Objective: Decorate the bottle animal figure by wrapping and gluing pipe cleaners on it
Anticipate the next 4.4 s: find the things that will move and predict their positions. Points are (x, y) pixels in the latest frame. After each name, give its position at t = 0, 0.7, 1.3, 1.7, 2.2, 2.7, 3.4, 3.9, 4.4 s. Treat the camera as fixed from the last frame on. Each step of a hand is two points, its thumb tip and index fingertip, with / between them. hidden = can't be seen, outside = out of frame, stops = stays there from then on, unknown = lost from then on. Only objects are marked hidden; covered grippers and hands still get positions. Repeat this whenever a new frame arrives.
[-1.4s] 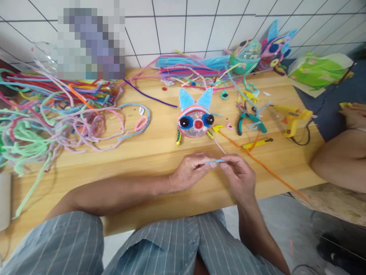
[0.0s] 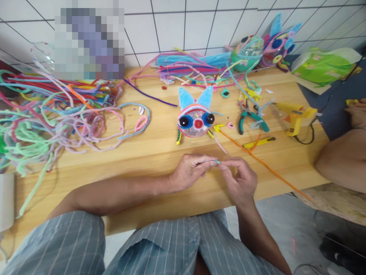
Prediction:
short light blue pipe cleaner piece: (217, 163) (219, 161) (227, 164) (218, 138) (206, 122) (199, 111) stops
left hand: (217, 164)/(219, 163) (218, 164)/(219, 164) (219, 173)/(228, 167) (208, 144)/(215, 137) (182, 104)/(181, 101) (188, 109)/(185, 105) (190, 110)/(187, 106) (192, 112)/(187, 108) (193, 112)/(189, 107)
right hand: (222, 164)/(221, 165) (223, 163)/(223, 165) (229, 164)/(232, 166) (222, 137)/(224, 141) (212, 109)/(212, 114) (209, 110)/(209, 114) (209, 111)/(207, 115) (209, 112)/(206, 114) (207, 114)/(207, 115)

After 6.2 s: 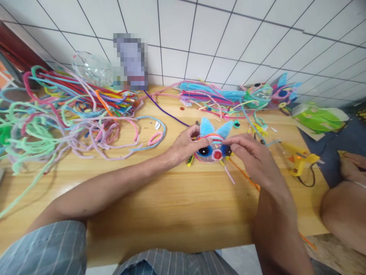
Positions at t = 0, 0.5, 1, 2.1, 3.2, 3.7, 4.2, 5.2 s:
bottle animal figure with blue ears: (212, 146) (213, 146) (212, 145) (213, 145) (213, 147) (211, 147) (214, 149) (216, 154)
short light blue pipe cleaner piece: (217, 142) (217, 142) (216, 141) (216, 141) (244, 156) (229, 189) stops
yellow hot glue gun: (301, 159) (301, 159) (301, 159) (301, 159) (301, 159) (301, 159) (292, 162) (264, 171)
left hand: (215, 141)/(206, 137) (213, 139)/(207, 136) (214, 139)/(207, 135) (213, 137)/(206, 136) (216, 164)/(207, 133) (214, 165)/(203, 137) (215, 169)/(209, 137) (217, 176)/(214, 142)
right hand: (231, 144)/(222, 146) (228, 147)/(220, 146) (228, 147)/(220, 145) (229, 146)/(220, 145) (254, 157)/(251, 158) (286, 175)/(289, 172) unknown

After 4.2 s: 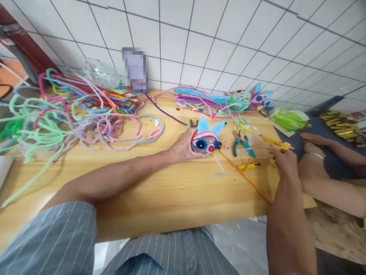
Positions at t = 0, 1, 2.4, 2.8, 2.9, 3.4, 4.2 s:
yellow hot glue gun: (267, 148) (240, 149) (235, 147) (239, 147) (241, 147) (243, 144) (246, 146)

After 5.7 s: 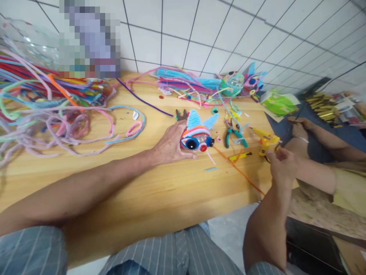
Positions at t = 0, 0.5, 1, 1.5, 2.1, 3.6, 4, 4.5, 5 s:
short light blue pipe cleaner piece: (210, 169) (210, 170) (217, 141) (199, 136) (201, 135) (201, 137) (200, 138) (199, 137) (197, 137)
left hand: (198, 160)/(194, 125) (199, 155)/(195, 125) (199, 156)/(196, 125) (195, 151)/(197, 126) (196, 136)/(192, 127) (194, 135)/(192, 126) stops
right hand: (266, 148)/(272, 149) (215, 170)/(214, 170) (225, 142)/(221, 143) (207, 136)/(203, 137) (208, 136)/(203, 136) (211, 138)/(205, 140) (210, 139)/(204, 140) (209, 142)/(202, 140) (205, 143)/(201, 140)

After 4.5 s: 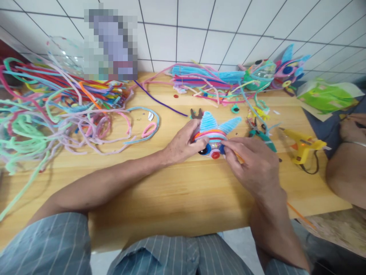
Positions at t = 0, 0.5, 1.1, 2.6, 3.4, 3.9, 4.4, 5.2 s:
right hand: (227, 147)/(219, 145) (222, 148)/(218, 145) (223, 149)/(215, 144) (225, 150)/(218, 145) (224, 150)/(215, 145) (224, 151)/(215, 144) (224, 150)/(215, 146) (222, 143)/(228, 140)

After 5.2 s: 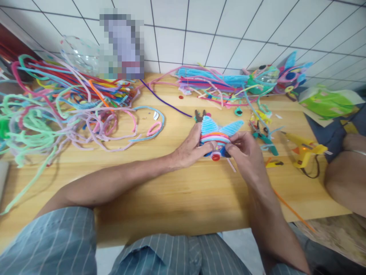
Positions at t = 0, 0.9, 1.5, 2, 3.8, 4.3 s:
bottle animal figure with blue ears: (215, 142) (216, 142) (215, 141) (213, 141) (213, 136) (213, 133)
short light blue pipe cleaner piece: (221, 144) (221, 143) (221, 142) (216, 141) (215, 132) (216, 129)
left hand: (216, 145)/(213, 128) (217, 141)/(214, 126) (218, 139)/(214, 126) (205, 121)/(205, 118) unknown
right hand: (226, 144)/(231, 142) (225, 143)/(230, 141) (225, 143)/(230, 140) (221, 143)/(230, 133) (210, 154)/(219, 127) (214, 151)/(224, 124)

